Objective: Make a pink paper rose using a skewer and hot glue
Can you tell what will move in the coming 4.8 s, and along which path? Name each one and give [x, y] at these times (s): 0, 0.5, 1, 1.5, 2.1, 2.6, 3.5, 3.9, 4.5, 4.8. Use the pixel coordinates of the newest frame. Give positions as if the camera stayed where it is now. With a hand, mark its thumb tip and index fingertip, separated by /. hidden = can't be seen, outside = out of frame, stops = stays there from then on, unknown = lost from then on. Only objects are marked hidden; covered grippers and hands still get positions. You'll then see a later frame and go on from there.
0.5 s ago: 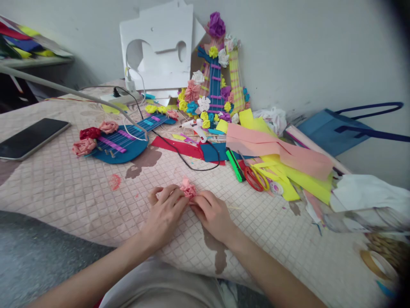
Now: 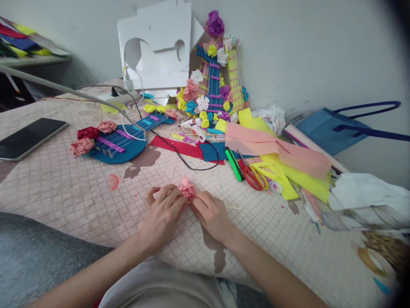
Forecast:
wooden skewer: [219, 204] [219, 205] [238, 185] [225, 169] stops
white hot glue gun: [195, 127] [195, 127] [195, 127] [195, 127] [204, 119] [219, 192] [206, 202] [207, 202] [211, 206] [211, 205]
left hand: [183, 203]/[188, 201] [184, 203]/[188, 203] [177, 199]/[183, 201] [176, 201]/[181, 203] [175, 201]/[181, 203] [176, 202]/[181, 204] [178, 202]/[180, 203] [178, 202]/[180, 203] [175, 200]/[181, 199] [176, 197]/[182, 198]
right hand: [193, 205]/[190, 206] [193, 205]/[192, 204] [241, 194]/[238, 194] [216, 151]/[217, 150] [204, 129]/[206, 129] [223, 204]/[227, 201] [213, 213]/[220, 212] [213, 212]/[221, 212] [217, 215]/[216, 213] [217, 215]/[219, 214]

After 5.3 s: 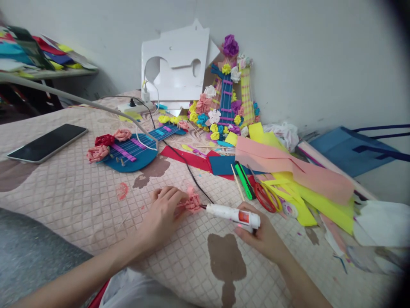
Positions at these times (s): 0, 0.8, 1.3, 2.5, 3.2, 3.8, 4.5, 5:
pink paper rose: [192, 202] [191, 197] [191, 196] stops
white hot glue gun: [234, 216] [207, 135] [208, 138] stops
left hand: [189, 208]/[189, 204] [187, 203]/[190, 191] [186, 204]/[190, 190] [187, 200]/[190, 185] stops
right hand: [234, 227]/[239, 226] [206, 141]/[208, 141] [215, 148]/[217, 142] [200, 204]/[199, 186] [203, 201]/[201, 189] [203, 193]/[200, 196] [224, 181]/[221, 185] [261, 171]/[257, 175]

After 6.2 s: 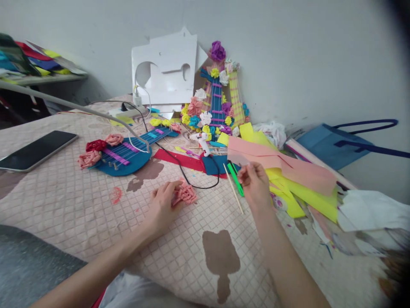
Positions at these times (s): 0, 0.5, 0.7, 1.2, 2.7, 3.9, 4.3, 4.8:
right hand: [248, 165]/[249, 168] [227, 173]/[228, 176] [218, 175]/[222, 180] [223, 162]/[228, 168] [250, 180]/[250, 188] [211, 191]/[213, 194] [243, 177]/[244, 181] [233, 184]/[231, 182]

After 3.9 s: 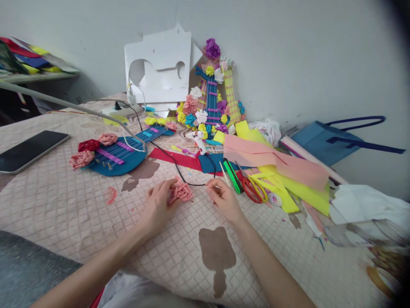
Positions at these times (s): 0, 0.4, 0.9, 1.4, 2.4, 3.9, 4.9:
left hand: [178, 198]/[179, 183] [177, 198]/[178, 183] [177, 198]/[178, 183] [177, 198]/[178, 183] [177, 197]/[177, 182] [175, 197]/[177, 182] [183, 189]/[182, 174]
right hand: [207, 189]/[209, 192] [238, 174]/[239, 178] [228, 181]/[227, 179] [199, 186]/[196, 189] [209, 184]/[208, 182] [198, 191]/[195, 194] [247, 168]/[237, 167]

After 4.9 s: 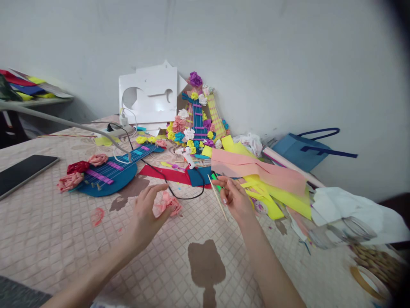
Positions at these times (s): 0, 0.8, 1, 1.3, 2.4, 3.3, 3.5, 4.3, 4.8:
left hand: [171, 204]/[170, 189] [218, 185]/[213, 190] [216, 179]/[212, 186] [215, 180]/[207, 187] [214, 182]/[210, 186] [206, 183]/[210, 185] [204, 190]/[202, 195] [185, 180]/[185, 180] [175, 186]/[175, 183]
right hand: [228, 180]/[220, 180] [223, 184]/[215, 176] [219, 187]/[215, 173] [214, 192]/[212, 173] [215, 187]/[215, 184] [217, 185]/[214, 190] [218, 184]/[214, 189] [194, 184]/[193, 192] [252, 156]/[247, 161]

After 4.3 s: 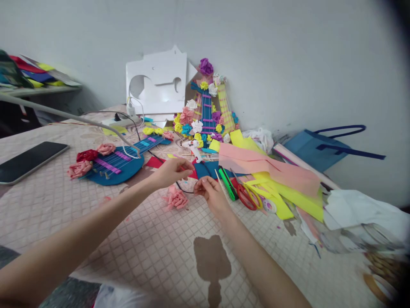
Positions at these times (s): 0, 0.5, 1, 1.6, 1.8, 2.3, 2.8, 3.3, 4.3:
left hand: [193, 173]/[192, 173] [182, 179]/[182, 176] [190, 177]/[191, 169] [188, 158]/[188, 163] [172, 144]/[171, 149] [174, 141]/[172, 137] [173, 144]/[172, 139] [175, 169]/[175, 169] [172, 196]/[168, 197]
right hand: [202, 178]/[200, 186] [268, 151]/[261, 156] [199, 166]/[195, 172] [203, 167]/[197, 168] [216, 167]/[212, 167] [225, 184]/[223, 179] [220, 187]/[217, 182] [206, 194]/[206, 204] [208, 195]/[206, 198]

